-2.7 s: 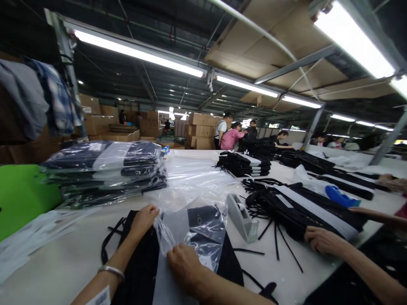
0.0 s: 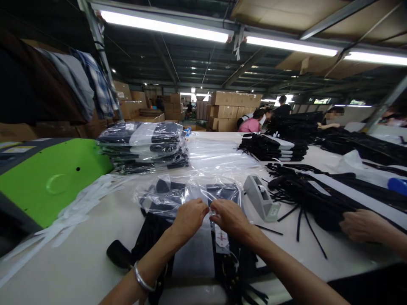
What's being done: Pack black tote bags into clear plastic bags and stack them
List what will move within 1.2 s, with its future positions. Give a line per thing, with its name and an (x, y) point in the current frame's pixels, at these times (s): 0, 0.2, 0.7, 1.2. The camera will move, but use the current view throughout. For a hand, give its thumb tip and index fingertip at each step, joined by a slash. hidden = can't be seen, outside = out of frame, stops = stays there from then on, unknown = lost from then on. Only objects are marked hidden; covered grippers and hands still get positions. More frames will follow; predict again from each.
clear plastic bag: (189, 199) (185, 203) (191, 203) (206, 129)
left hand: (207, 209)/(205, 213) (206, 211)/(203, 209) (129, 196)/(129, 200) (100, 85)/(125, 92)
right hand: (213, 214)/(215, 213) (224, 210)/(222, 212) (256, 216)/(255, 217) (287, 112)/(291, 116)

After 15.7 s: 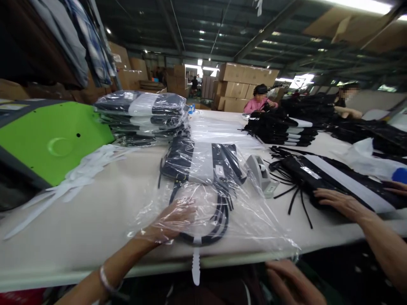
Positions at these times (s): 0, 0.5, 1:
clear plastic bag: (201, 196) (201, 191) (195, 190)
right hand: (267, 267)/(266, 257) (200, 210)/(194, 204) (196, 211)/(191, 212)

